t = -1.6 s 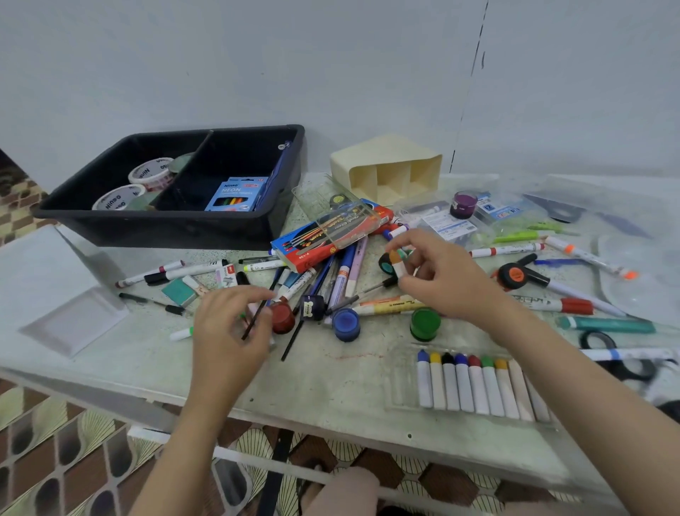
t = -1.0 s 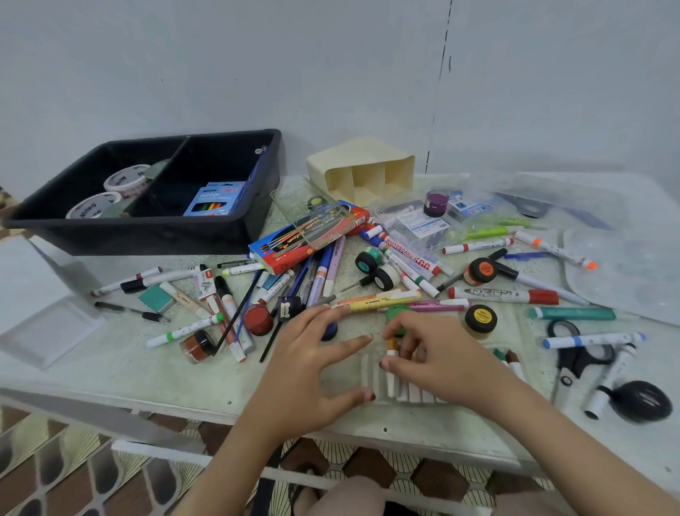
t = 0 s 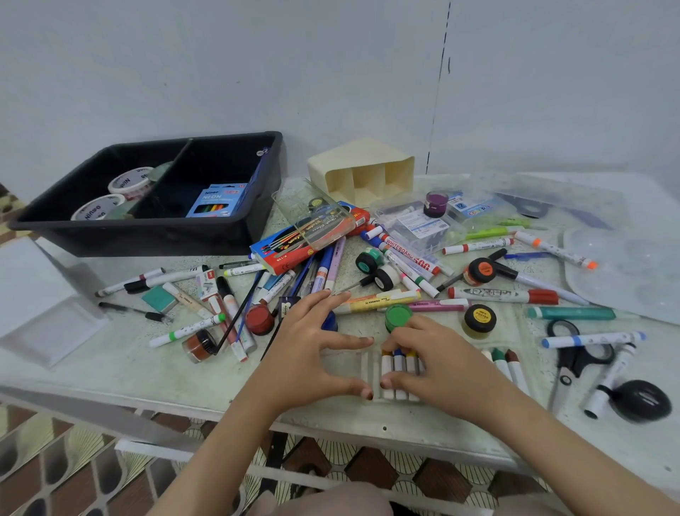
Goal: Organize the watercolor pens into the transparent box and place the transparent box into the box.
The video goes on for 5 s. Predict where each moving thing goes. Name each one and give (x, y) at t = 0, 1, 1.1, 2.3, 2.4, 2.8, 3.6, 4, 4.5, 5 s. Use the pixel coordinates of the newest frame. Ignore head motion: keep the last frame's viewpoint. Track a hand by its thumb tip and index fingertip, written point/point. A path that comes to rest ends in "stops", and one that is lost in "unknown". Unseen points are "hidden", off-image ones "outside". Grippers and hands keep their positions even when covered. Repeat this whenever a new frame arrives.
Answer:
red and blue water colour box: (309, 236) (309, 236) (309, 236) (329, 226) (331, 226) (329, 223) (312, 225) (308, 226) (291, 202) (290, 206)
transparent hinged plastic case: (436, 219) (436, 219) (436, 219) (433, 214) (437, 216) (465, 224) (473, 225) stops
clear flat plastic lid: (309, 216) (309, 216) (309, 216) (317, 202) (318, 204) (316, 202) (297, 206) (290, 196) stops
left hand: (377, 393)/(379, 345) (386, 348)/(384, 307) (391, 348)/(386, 303) (327, 256)/(338, 241) (322, 255)/(336, 236) (311, 255)/(333, 235) (305, 262)/(305, 236) (301, 255)/(298, 212) (278, 218)/(271, 179) (280, 222)/(277, 187)
right hand: (374, 376)/(377, 350) (419, 362)/(409, 334) (428, 347)/(421, 307) (412, 249)/(406, 227) (407, 250)/(412, 232) (457, 259)/(445, 236) (386, 223)/(401, 237) (355, 199)/(358, 189) (364, 215)/(358, 211) (367, 234)/(367, 240)

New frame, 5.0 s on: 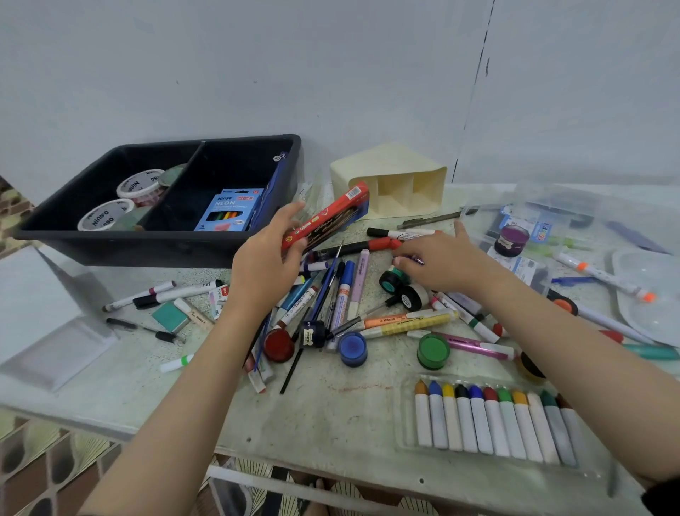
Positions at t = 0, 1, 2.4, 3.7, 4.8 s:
ochre-tipped crayon: (423, 414) (423, 414) (423, 414) (423, 414) (478, 334)
orange-tipped crayon: hidden hidden (420, 400) (412, 414) (467, 334)
clear tray of crayons: (493, 423) (493, 423) (493, 423) (476, 426) (533, 354)
red and blue water colour box: (317, 223) (345, 250) (336, 264) (355, 258) (382, 271)
left hand: (303, 238)/(300, 200) (330, 271)/(332, 242) (415, 448)/(404, 370) (357, 275)/(360, 249) (405, 307)/(409, 233)
right hand: (396, 252)/(393, 256) (445, 248)/(432, 233) (425, 384)/(425, 373) (459, 467)/(440, 389) (516, 390)/(496, 315)

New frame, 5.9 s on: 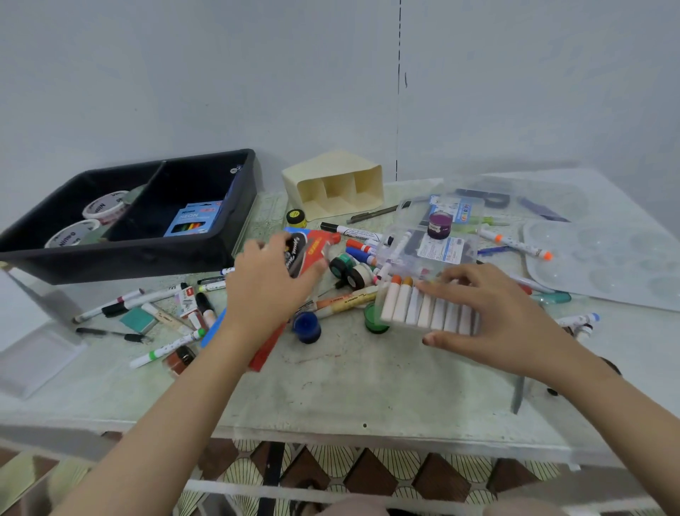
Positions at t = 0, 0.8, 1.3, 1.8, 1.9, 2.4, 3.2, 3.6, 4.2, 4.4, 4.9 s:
ochre-tipped crayon: (403, 300) (402, 327) (402, 294) (400, 285) (393, 292) hidden hidden hidden hidden hidden hidden
orange-tipped crayon: (390, 299) (391, 324) (389, 291) (389, 282) (381, 290) hidden hidden hidden hidden hidden hidden
clear tray of crayons: (441, 311) (442, 336) (439, 308) (437, 300) (433, 304) (422, 304) (433, 307) (426, 307) (428, 310) (424, 313) hidden
red and blue water colour box: (289, 277) (316, 303) (321, 287) (320, 283) (320, 283) (327, 297) (336, 299) (336, 300) (351, 304) (352, 306) (362, 297)
left hand: (324, 258)/(287, 236) (272, 315)/(352, 288) (332, 319)/(348, 258) (335, 317)/(352, 249) (338, 317)/(354, 250) (351, 325)/(353, 263) (365, 329)/(376, 277) (356, 330)/(359, 270) (366, 333)/(371, 279) (368, 333)/(372, 279) (374, 324)/(372, 270)
right hand: (427, 338)/(415, 284) (425, 364)/(410, 304) (424, 337)/(415, 278) (420, 327)/(414, 269) (416, 333)/(407, 274) (410, 333)/(403, 274) (447, 337)/(434, 280) (450, 338)/(439, 274) (434, 341)/(422, 274) (425, 340)/(421, 262) (425, 324)/(427, 248)

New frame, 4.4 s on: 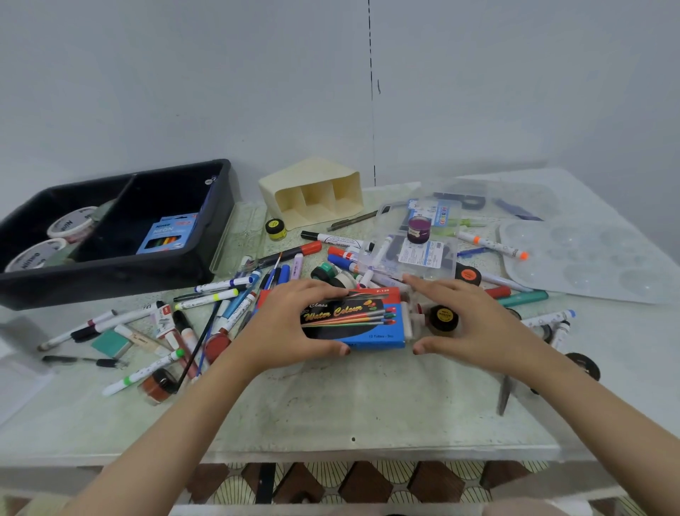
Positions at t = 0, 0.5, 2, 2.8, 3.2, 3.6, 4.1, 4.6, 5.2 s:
red and blue water colour box: (334, 318) (343, 309) (321, 305) (174, 213) (152, 216) (160, 236) (152, 237) (158, 232) (158, 232)
left hand: (352, 344)/(353, 288) (358, 335)/(353, 279) (291, 292)/(308, 281) (130, 217)/(137, 198) (84, 257)/(100, 224) (82, 258)/(99, 221) (78, 257)/(97, 220) (112, 243)/(115, 216) (259, 332)/(265, 313)
right hand: (409, 347)/(401, 269) (407, 332)/(406, 255) (372, 248)/(356, 241) (187, 217)/(169, 193) (157, 215)/(151, 199) (161, 238)/(166, 222) (140, 241)/(156, 239) (173, 213)/(154, 207) (402, 282)/(399, 258)

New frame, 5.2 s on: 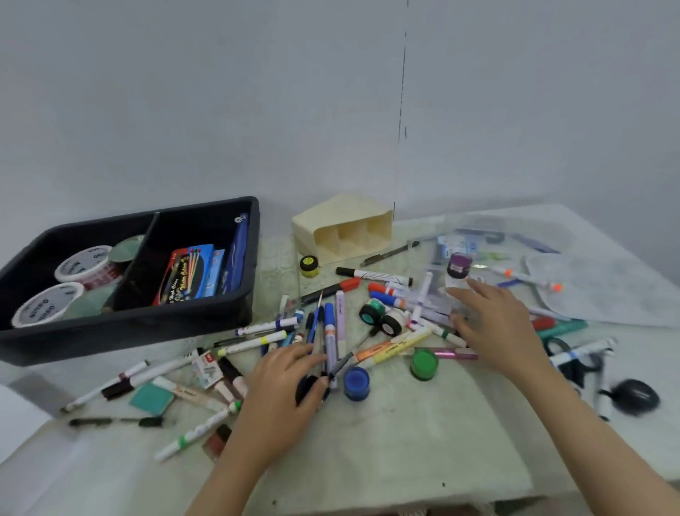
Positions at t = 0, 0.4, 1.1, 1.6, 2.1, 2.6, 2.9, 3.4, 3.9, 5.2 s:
transparent hinged plastic case: (457, 277) (457, 277) (452, 271) (440, 263) (445, 236) (451, 234) (432, 315) (441, 430) (424, 430) (441, 415)
purple paint jar: (459, 266) (459, 267) (549, 316) (550, 349) (551, 386) stops
left hand: (326, 377)/(326, 356) (358, 339)/(361, 319) (433, 305)/(445, 278) (420, 287)/(425, 251) (408, 268)/(399, 233) (376, 262)/(370, 233) (365, 308)/(368, 281) (376, 460)/(376, 401) (425, 485)/(371, 400) (482, 440)/(438, 351)
right hand: (457, 318)/(449, 294) (457, 271)/(450, 255) (529, 321)/(534, 289) (475, 294)/(468, 259) (498, 258)/(475, 234) (565, 253)/(580, 226) (553, 339)/(552, 311) (570, 453)/(550, 403) (546, 435)/(526, 397) (632, 357)/(617, 348)

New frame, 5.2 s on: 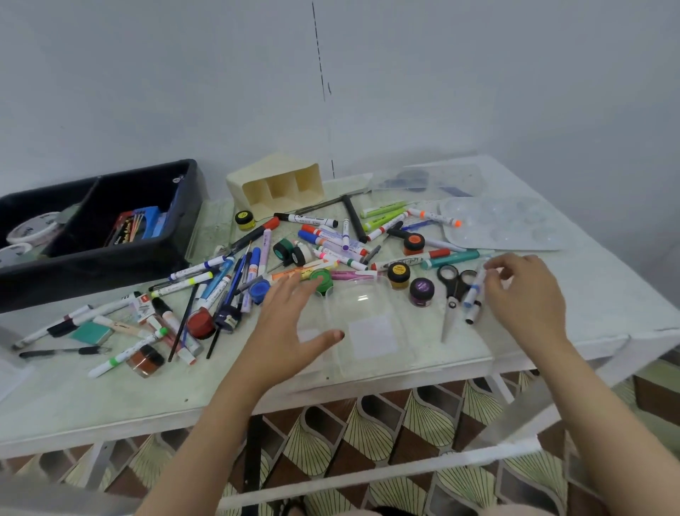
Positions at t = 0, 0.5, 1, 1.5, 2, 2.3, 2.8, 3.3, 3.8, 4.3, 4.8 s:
white marker with black band: (476, 303) (476, 303) (476, 303) (488, 309) (515, 287) (523, 294) (526, 297) (421, 314) (400, 326) stops
white marker with blue band: (475, 286) (475, 286) (475, 286) (478, 293) (470, 298) (474, 304) (470, 283) (378, 304) (365, 328) (364, 325) (380, 323)
left hand: (346, 333)/(325, 271) (457, 293)/(467, 253) (465, 307)/(491, 254) (471, 305)/(499, 262) (468, 307)/(483, 256) (462, 313)/(494, 265) (479, 278)/(483, 254) (381, 284)/(380, 258) (369, 308)/(362, 285) (368, 307)/(360, 282) (385, 308)/(371, 283)
right hand: (494, 269)/(487, 264) (476, 283)/(490, 263) (486, 291)/(503, 271) (500, 290)/(526, 273) (518, 278)/(540, 264) (528, 285)/(550, 270) (534, 283)/(558, 267) (417, 286)/(418, 266) (383, 308)/(382, 274) (391, 338)/(378, 290) (395, 339)/(377, 293)

